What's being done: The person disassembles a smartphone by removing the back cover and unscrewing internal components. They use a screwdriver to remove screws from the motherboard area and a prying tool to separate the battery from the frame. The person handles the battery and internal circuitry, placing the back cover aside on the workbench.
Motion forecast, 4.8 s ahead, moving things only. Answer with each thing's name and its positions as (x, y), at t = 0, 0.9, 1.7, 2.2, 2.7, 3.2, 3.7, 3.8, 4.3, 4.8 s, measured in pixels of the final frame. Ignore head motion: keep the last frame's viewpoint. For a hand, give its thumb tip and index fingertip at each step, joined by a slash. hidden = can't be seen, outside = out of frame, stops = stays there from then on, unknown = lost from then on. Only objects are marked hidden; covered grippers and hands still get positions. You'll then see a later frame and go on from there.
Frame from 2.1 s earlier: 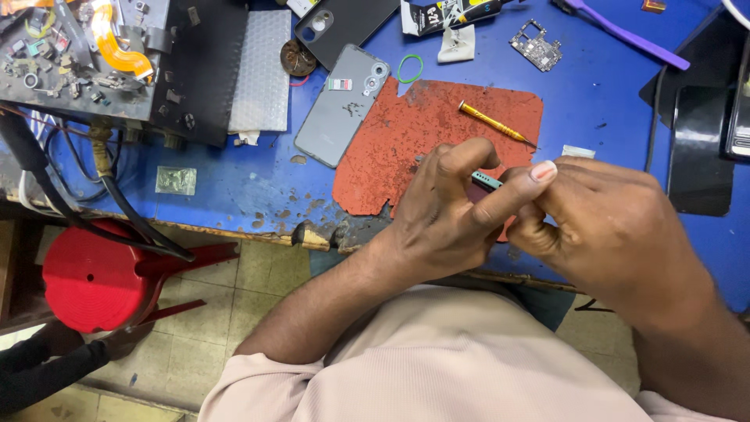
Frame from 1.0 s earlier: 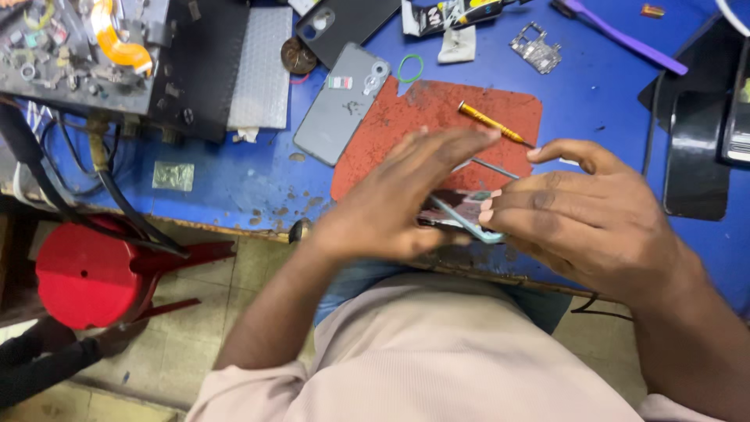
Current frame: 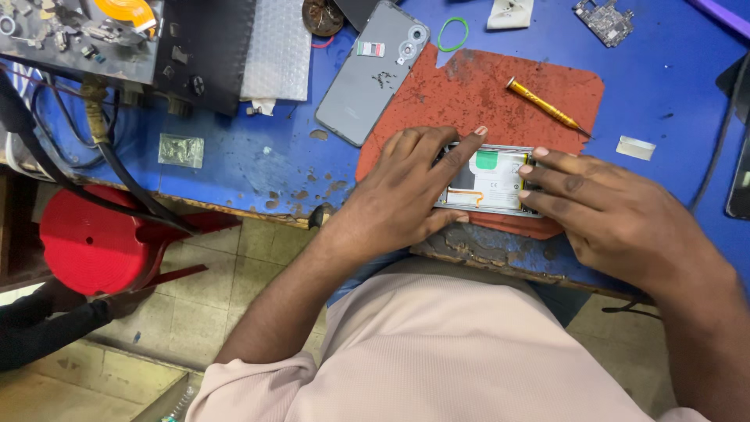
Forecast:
smartphone body with green motherboard: (491, 179) (464, 184) (489, 185) (489, 185) (489, 185) (487, 186) (487, 186) (486, 186) (480, 184) (476, 183)
light blue phone midframe: (491, 179) (461, 183) (492, 180) (492, 179) (488, 176) (483, 170) (481, 173) (480, 174) (533, 65) hidden
black motherboard cover plate: hidden (412, 186) (442, 190) (439, 187) (376, 170) (356, 158) stops
white phone battery with green pull tab: (497, 179) (479, 183) (502, 184) (502, 184) (502, 184) (497, 185) (495, 185) stops
left hand: (466, 222)/(479, 132) (441, 249)/(436, 127) (457, 176)/(475, 149) (436, 179)/(450, 177) (356, 173)/(369, 174) (447, 194)/(448, 179) (453, 198)/(447, 174) (453, 200)/(447, 174) (437, 212)/(423, 158) (431, 221)/(427, 144)
right hand: (554, 205)/(529, 191) (493, 231)/(495, 152) (496, 228)/(527, 157) (495, 230)/(529, 158) (494, 230)/(538, 159) (490, 227)/(533, 152) (488, 229)/(529, 154) (488, 229)/(531, 155) (527, 150)/(603, 67) unknown

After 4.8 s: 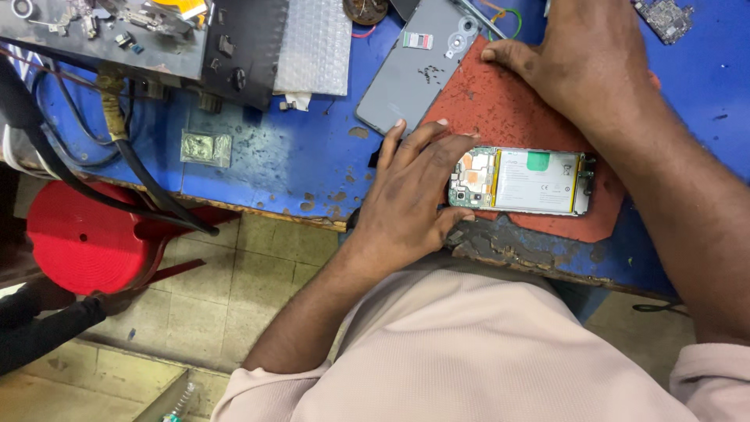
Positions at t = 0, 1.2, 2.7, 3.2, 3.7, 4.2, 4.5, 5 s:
smartphone body with green motherboard: (520, 181) (498, 175) (496, 169) (487, 167) (487, 166) (479, 159) (481, 166) (470, 164)
white phone battery with green pull tab: (536, 182) (498, 200) (502, 194) (497, 193) (495, 192) (491, 185) (492, 191) (485, 188)
left hand: (469, 219)/(473, 140) (449, 145)/(519, 154) (449, 171)/(517, 141) (434, 167)/(515, 142) (438, 167)/(513, 149) (426, 163)/(501, 128) (431, 166)/(503, 143) (419, 165)/(494, 140)

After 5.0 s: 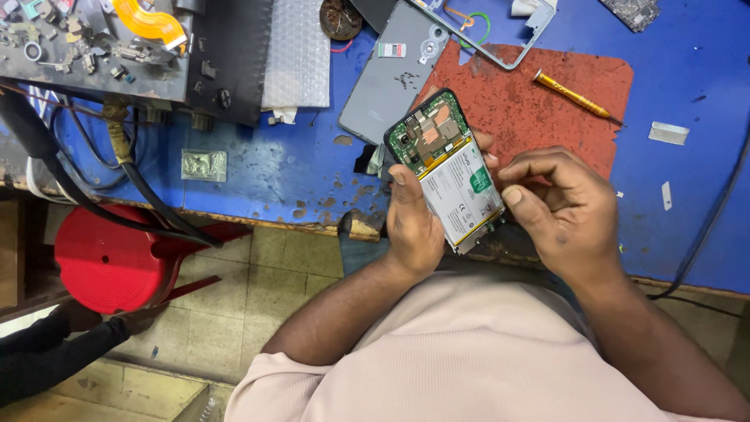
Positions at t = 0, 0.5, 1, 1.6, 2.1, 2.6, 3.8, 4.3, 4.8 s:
smartphone body with green motherboard: (445, 170) (452, 172) (452, 175) (455, 175) (453, 176) (465, 185) (464, 186) (454, 185) (455, 186)
white phone battery with green pull tab: (461, 192) (464, 195) (465, 197) (467, 195) (466, 198) (472, 206) (470, 205) (460, 206) (459, 209)
left hand: (393, 173)/(470, 147) (407, 184)/(470, 149) (411, 184)/(468, 148) (416, 184)/(467, 154) (413, 182)/(469, 154) (432, 191)/(474, 151) (412, 154)/(488, 161) (391, 147)/(493, 161) (393, 149)/(488, 161)
right hand: (507, 192)/(510, 178) (482, 190)/(497, 179) (492, 186)/(498, 176) (500, 181)/(511, 181) (502, 182)/(507, 179) (487, 199)/(516, 201) (533, 192)/(525, 196) (526, 186)/(518, 192) (518, 190)/(513, 195)

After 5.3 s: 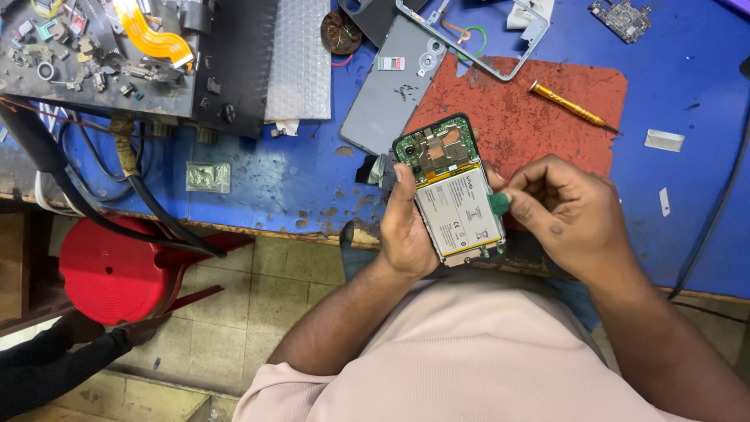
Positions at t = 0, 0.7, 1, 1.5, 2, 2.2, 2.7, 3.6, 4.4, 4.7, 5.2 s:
smartphone body with green motherboard: (451, 190) (459, 192) (456, 193) (460, 194) (455, 198) (458, 196) (455, 194) (457, 211) (458, 197) (457, 196) (459, 205)
white phone battery with green pull tab: (459, 212) (465, 212) (462, 212) (465, 216) (459, 220) (462, 219) (461, 216) (459, 233) (463, 219) (462, 218) (459, 227)
left hand: (393, 166)/(478, 170) (416, 185)/(484, 173) (414, 183)/(484, 169) (419, 185)/(473, 168) (406, 185)/(479, 156) (409, 177)/(485, 160) (404, 185)/(493, 167) (424, 178)/(493, 195) (416, 192)/(494, 170) (414, 188)/(491, 172) (413, 167)/(494, 186)
right hand: (513, 193)/(511, 192) (490, 217)/(515, 208) (482, 224)/(508, 207) (487, 216)/(512, 209) (488, 225)/(510, 216) (489, 224)/(511, 216) (485, 217)/(509, 215) (487, 239)/(503, 239) (484, 221)/(510, 224) (480, 221)/(506, 225) (486, 234)/(508, 240)

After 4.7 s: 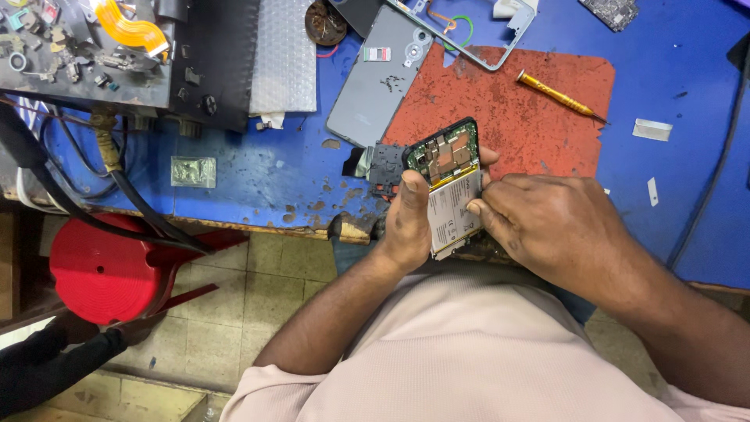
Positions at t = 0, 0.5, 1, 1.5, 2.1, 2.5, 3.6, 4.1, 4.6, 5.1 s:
smartphone body with green motherboard: (449, 188) (451, 196) (449, 198) (449, 201) (454, 193) (449, 194) (447, 200) (442, 199) (443, 194) (435, 170)
white phone battery with green pull tab: (455, 210) (452, 219) (450, 221) (450, 223) (459, 213) (452, 215) (448, 221) (444, 220) (432, 235) (454, 218)
left hand: (403, 181)/(485, 161) (403, 159)/(488, 176) (401, 158)/(489, 176) (399, 156)/(487, 178) (412, 187)/(484, 160) (401, 161)/(486, 164) (399, 150)/(482, 176) (395, 150)/(478, 174) (406, 161)/(483, 174) (385, 162)/(469, 143)
right hand: (474, 212)/(500, 216) (480, 226)/(503, 231) (481, 225)/(505, 236) (482, 229)/(514, 245) (469, 226)/(503, 209) (471, 218)/(500, 220) (477, 227)/(513, 245) (475, 226)/(506, 247) (453, 264)/(489, 274) (492, 234)/(498, 202)

